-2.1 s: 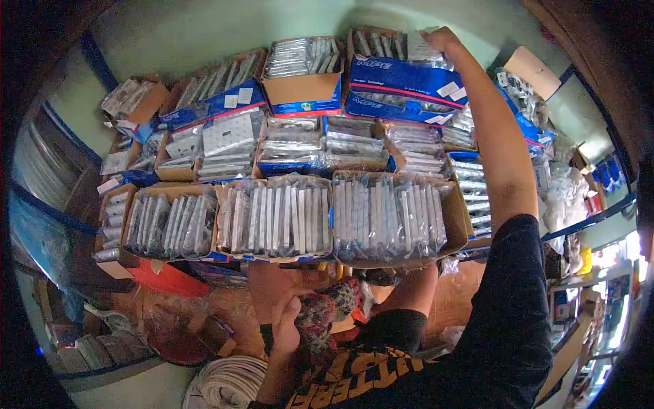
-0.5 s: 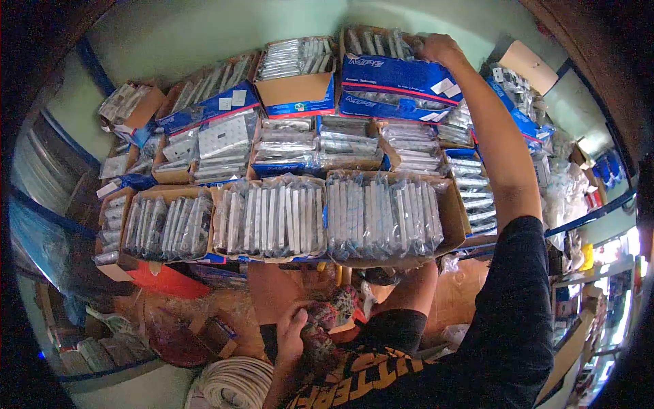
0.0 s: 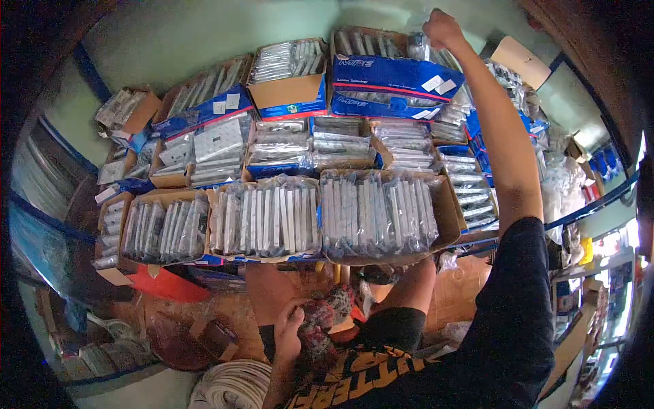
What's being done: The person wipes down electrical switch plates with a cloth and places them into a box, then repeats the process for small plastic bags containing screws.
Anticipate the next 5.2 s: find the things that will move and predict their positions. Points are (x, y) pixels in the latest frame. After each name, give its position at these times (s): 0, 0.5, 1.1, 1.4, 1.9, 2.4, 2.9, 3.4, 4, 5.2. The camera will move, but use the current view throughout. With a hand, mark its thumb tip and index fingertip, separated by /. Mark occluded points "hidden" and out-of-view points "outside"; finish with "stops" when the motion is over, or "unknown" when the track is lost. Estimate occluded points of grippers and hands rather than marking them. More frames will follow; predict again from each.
red and green patterned cloth: (323, 322) (297, 315) (372, 274) (384, 300) (362, 290) (339, 337) (370, 338) (344, 315) (370, 274) (378, 75)
white switch plate in clear bag: (419, 43) (425, 134) (387, 327) (402, 284) (397, 287) (397, 296) (399, 328) (371, 321) (464, 206) (425, 50)
left hand: (299, 307)/(307, 303) (283, 310)/(282, 281) (378, 332)/(376, 292) (406, 347)/(416, 318) (401, 338)/(376, 298) (358, 329)/(338, 308) (383, 363)/(395, 351) (365, 346)/(372, 327) (380, 305)/(372, 299) (413, 44)/(400, 38)
right hand: (428, 26)/(435, 27) (457, 126)/(451, 125) (397, 310)/(378, 296) (398, 275)/(379, 266) (402, 268)/(380, 264) (431, 290)/(398, 265) (410, 336)/(380, 324) (377, 335)/(365, 309) (498, 198)/(474, 169) (431, 54)/(439, 50)

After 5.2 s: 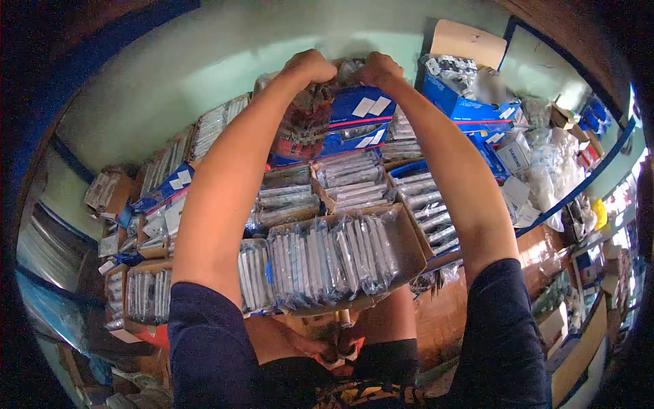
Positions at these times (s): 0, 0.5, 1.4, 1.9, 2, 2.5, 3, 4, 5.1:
red and green patterned cloth: (304, 118) (303, 101) (274, 118) (264, 133) (265, 130) (279, 120) (290, 104) (251, 79) (272, 107)
left hand: (328, 72)/(318, 70) (341, 77)/(336, 86) (295, 79)/(290, 84) (275, 87)/(268, 90) (274, 83)/(269, 83) (291, 85)/(284, 82) (299, 88)/(320, 83) (312, 86)/(315, 82) (300, 90)/(301, 80)
right hand: (356, 74)/(366, 65) (350, 71)/(366, 63) (328, 72)/(337, 65) (334, 71)/(341, 69) (333, 71)/(340, 67) (325, 73)/(332, 70) (341, 74)/(346, 69) (326, 78)/(335, 72) (351, 74)/(356, 70)

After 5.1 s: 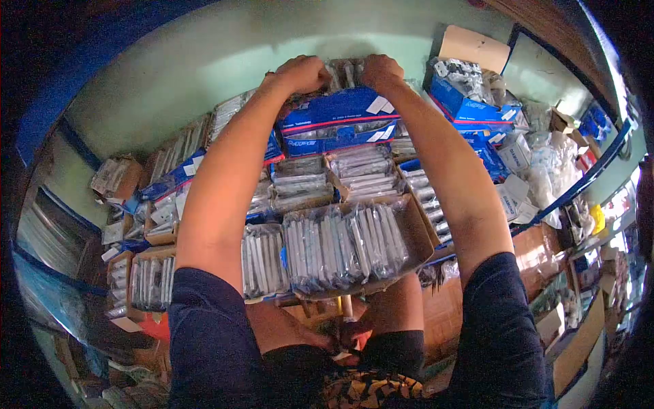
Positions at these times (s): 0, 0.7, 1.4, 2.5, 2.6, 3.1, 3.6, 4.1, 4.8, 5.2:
red and green patterned cloth: (291, 98) (307, 94) (301, 94) (304, 99) (304, 98) (304, 99) (302, 101) (311, 96) (319, 94) (310, 94)
left hand: (320, 84)/(320, 75) (334, 74)/(313, 74) (325, 76)/(319, 72) (321, 90)/(312, 83) (322, 93)/(314, 85) (323, 85)/(312, 79) (325, 84)/(315, 75) (334, 75)/(317, 69) stops
right hand: (366, 72)/(371, 69) (334, 85)/(342, 81) (324, 80)/(344, 70) (339, 81)/(340, 78) (349, 80)/(352, 74) (332, 75)/(344, 75) (329, 68)/(348, 69) (350, 76)/(357, 71) (343, 60)/(360, 62) (347, 48)/(361, 58)

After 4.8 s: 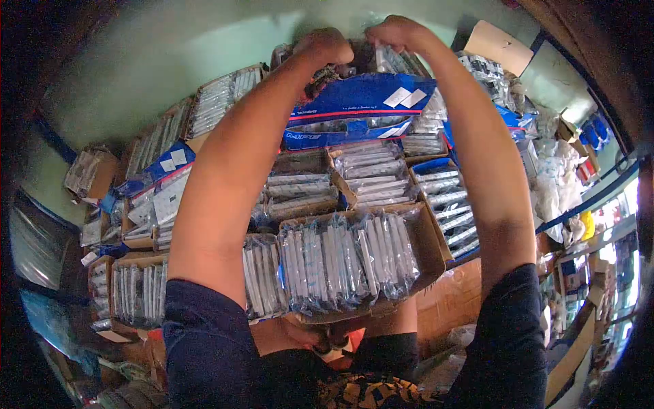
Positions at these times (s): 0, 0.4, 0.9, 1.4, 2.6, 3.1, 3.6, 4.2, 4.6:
red and green patterned cloth: (325, 78) (315, 77) (288, 79) (203, 118) (302, 76) (303, 59) (283, 43) (297, 36) (298, 41)
white switch plate in clear bag: (382, 55) (379, 44) (382, 39) (387, 21) (437, 48) (422, 35) (413, 39) (406, 45) (425, 45)
left hand: (342, 58)/(332, 47) (342, 56)/(332, 51) (307, 32)/(305, 31) (235, 54)/(225, 55) (338, 41)/(331, 34) (330, 26)/(345, 23) (350, 48)/(361, 48) (342, 53)/(345, 46) (359, 58)/(367, 50)
right hand: (361, 41)/(380, 45) (368, 27)/(383, 40) (385, 21)/(396, 18) (408, 11)/(405, 12) (456, 45)/(453, 44) (439, 32)/(434, 29) (431, 36)/(423, 33) (411, 25)/(420, 37) (435, 31)/(438, 38)

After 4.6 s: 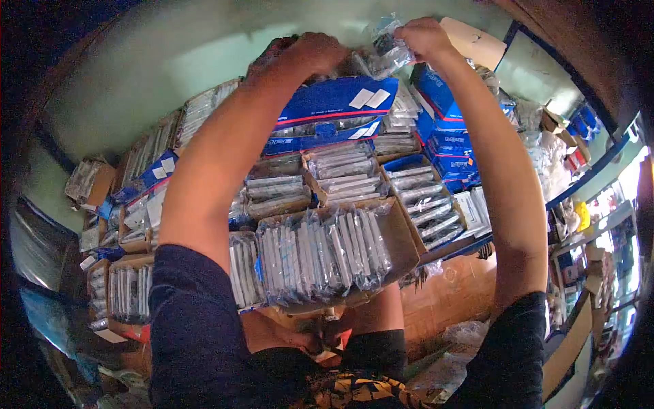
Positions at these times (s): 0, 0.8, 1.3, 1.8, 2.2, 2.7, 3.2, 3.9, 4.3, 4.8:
red and green patterned cloth: (269, 55) (273, 55) (196, 106) (160, 206) (166, 278) (278, 373) (302, 398) (342, 328) (287, 305) (286, 336)
white switch plate in clear bag: (384, 47) (349, 29) (347, 58) hidden hidden hidden hidden hidden hidden hidden
white switch plate in clear bag: (347, 63) (310, 33) (234, 38) (160, 134) (155, 222) (264, 294) (334, 317) (326, 312) (320, 341) (319, 321)
left hand: (324, 66)/(332, 58) (293, 30)/(297, 21) (203, 52)/(198, 48) (134, 163)/(126, 156) (133, 250)/(127, 242) (253, 322)/(247, 318) (280, 382)/(252, 350) (380, 369)/(394, 342) (283, 310)/(271, 293) (297, 341)/(281, 326)
right hand: (393, 32)/(397, 39) (356, 20)/(371, 21) (340, 33)/(344, 32) (330, 63)/(341, 58) (332, 68)/(345, 70) (284, 316)/(301, 272) (364, 300)/(318, 294) (357, 310)/(321, 294) (311, 346)/(330, 298) (332, 337)/(329, 318)

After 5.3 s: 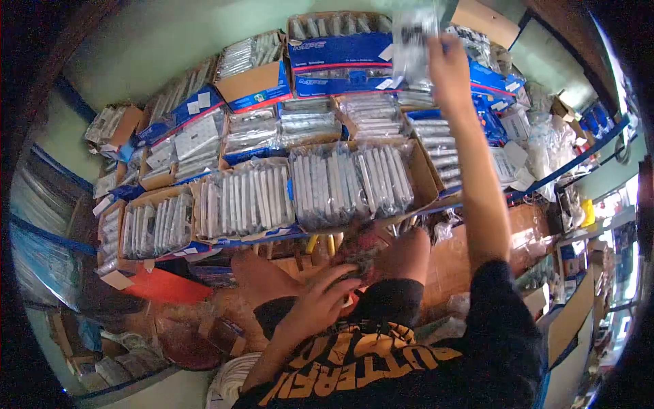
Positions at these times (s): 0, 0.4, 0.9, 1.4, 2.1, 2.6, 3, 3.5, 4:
red and green patterned cloth: (360, 256) (321, 262) (314, 262) (301, 255) (304, 272) outside (319, 6) stops
white switch plate in clear bag: (415, 41) (388, 8) (377, 15) (378, 22) (373, 18) hidden hidden hidden hidden
left hand: (344, 296)/(357, 282) (310, 292)/(316, 277) (307, 290)/(310, 275) (295, 284)/(299, 269) (295, 286)/(297, 272) (355, 12)/(361, 10) (365, 26)/(365, 27) (361, 20)/(364, 20) (357, 18)/(355, 21)
right hand: (429, 38)/(431, 43) (392, 3)/(397, 2) (374, 5)/(387, 9) (379, 22)/(387, 19) (373, 29)/(387, 22) (376, 28)/(382, 26) (383, 27)/(390, 26) (387, 33)/(391, 29) (374, 23)/(382, 20)

